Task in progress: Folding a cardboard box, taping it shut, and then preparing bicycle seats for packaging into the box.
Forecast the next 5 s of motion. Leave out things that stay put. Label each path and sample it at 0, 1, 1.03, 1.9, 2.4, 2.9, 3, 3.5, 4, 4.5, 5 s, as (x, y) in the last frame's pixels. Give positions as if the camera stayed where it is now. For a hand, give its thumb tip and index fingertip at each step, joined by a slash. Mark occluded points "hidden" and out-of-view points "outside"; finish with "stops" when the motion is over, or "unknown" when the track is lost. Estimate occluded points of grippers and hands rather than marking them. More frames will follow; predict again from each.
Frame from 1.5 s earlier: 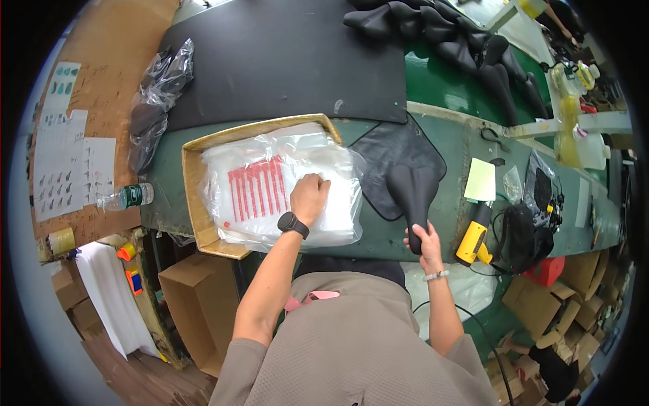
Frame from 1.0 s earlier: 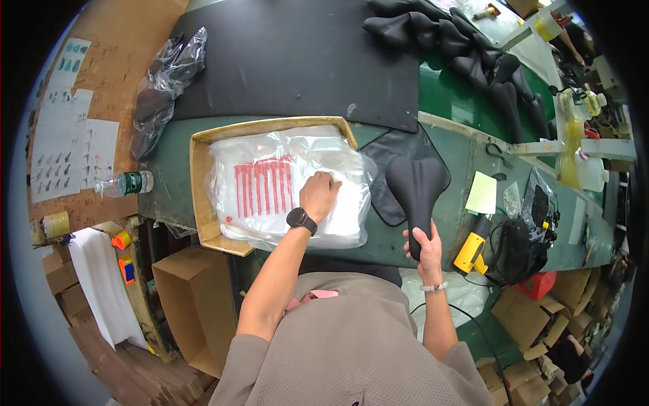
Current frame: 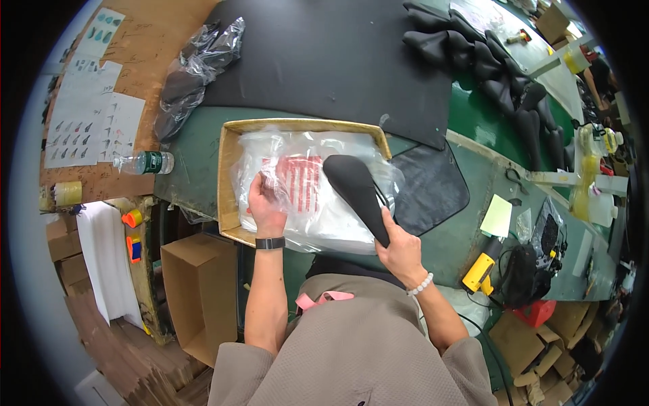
black bicycle seat: (357, 191) (386, 157) (393, 156) (176, 148) stops
clear plastic bag: (309, 191) (377, 132) (386, 133) (177, 147) stops
left hand: (259, 172)/(270, 165) (323, 231)/(327, 221) (342, 249)/(349, 240) (282, 126)/(279, 124) (276, 134)/(271, 130) (157, 25)/(157, 25) (124, 1)/(131, 1) unknown
right hand: (380, 245)/(387, 207) (421, 218)/(404, 205) (426, 211)/(405, 201) (395, 153)/(396, 144) (411, 162)/(408, 158) (412, 188)/(410, 184) (413, 193)/(413, 188) (373, 203)/(385, 195) (364, 218)/(376, 209) (366, 221)/(378, 214) (364, 226)/(378, 218)

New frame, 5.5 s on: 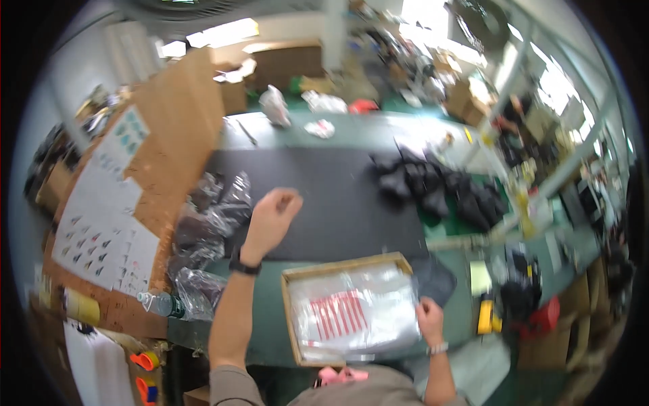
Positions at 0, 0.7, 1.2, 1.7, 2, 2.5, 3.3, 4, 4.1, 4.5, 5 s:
black bicycle seat: (470, 213) (470, 213) (470, 213) (470, 213) (470, 213) (470, 213) (470, 213) (470, 213) (470, 213) (470, 213) (453, 227)
square box fan: (480, 22) (480, 22) (480, 22) (480, 22) (481, 42) (475, 24) (478, 32) hidden hidden hidden hidden
left hand: (297, 201)/(294, 200) (396, 316)/(392, 310) (437, 160)/(430, 150) (445, 66)/(432, 47) (448, 48)/(440, 46) outside (484, 23)/(472, 11) (458, 127)/(453, 118) (453, 179)/(449, 171) (399, 315)/(399, 313) (384, 326)/(374, 328)
right hand: (418, 307)/(421, 304) (437, 289)/(437, 289) (429, 285)/(438, 276) (434, 280)/(441, 273) unknown

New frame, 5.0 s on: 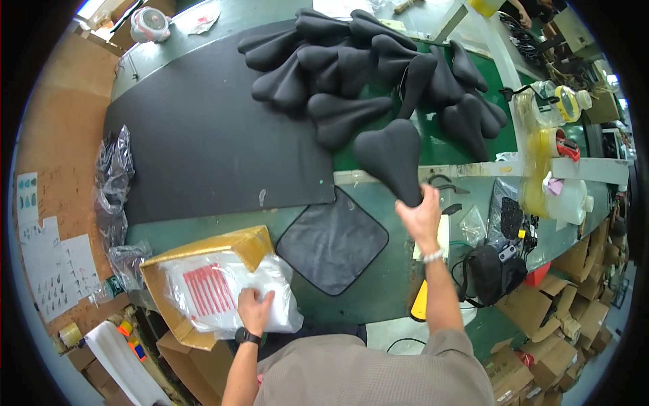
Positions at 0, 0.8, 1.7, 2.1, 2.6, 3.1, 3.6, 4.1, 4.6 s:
black bicycle seat: (391, 157) (333, 278) (356, 266) (289, 261) (285, 255) (305, 201) (129, 177) stops
clear plastic bag: (238, 294) (234, 287) (243, 272) (239, 263) (245, 259) (284, 209) (133, 171) stops
black bicycle seat: (343, 117) (343, 117) (343, 117) (343, 117) (343, 117) (343, 117) (343, 117) (352, 120) (358, 232)
left hand: (271, 294)/(258, 297) (273, 275)/(269, 263) (265, 288)/(269, 287) (253, 281)/(260, 285) (209, 290)/(212, 287) (267, 371)/(264, 354) (140, 267)/(147, 260) (279, 289)/(272, 291) (265, 290)/(265, 286)
right hand: (401, 201)/(420, 185) (350, 322)/(369, 299) (342, 321)/(350, 301) (304, 323)/(293, 294) (284, 312)/(264, 288) (258, 306)/(257, 294) (340, 170)/(353, 143) (383, 116)/(376, 101) (364, 261)/(364, 255)

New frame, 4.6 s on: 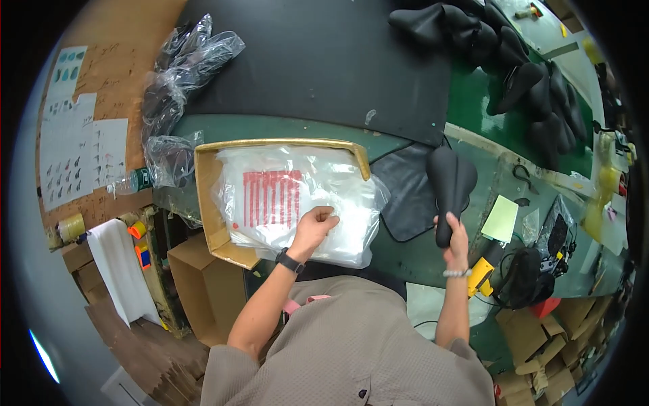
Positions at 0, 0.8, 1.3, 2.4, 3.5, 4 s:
black bicycle seat: (450, 185) (333, 210) (327, 209) (205, 95) hidden hidden
clear plastic bag: (302, 205) (291, 203) (275, 211) (200, 96) hidden hidden
black bicycle seat: (547, 137) (547, 137) (547, 137) (547, 137) (417, 196) (418, 203)
left hand: (336, 216)/(333, 212) (321, 201)/(328, 209) (262, 205)/(271, 210) (194, 132)/(210, 114) (403, 221)/(387, 216) (398, 238)/(381, 212)
right hand: (446, 215)/(444, 211) (366, 254)/(371, 218) (358, 261)/(361, 223) (463, 156)/(469, 148) (422, 241)/(431, 232) (467, 259)/(488, 266)

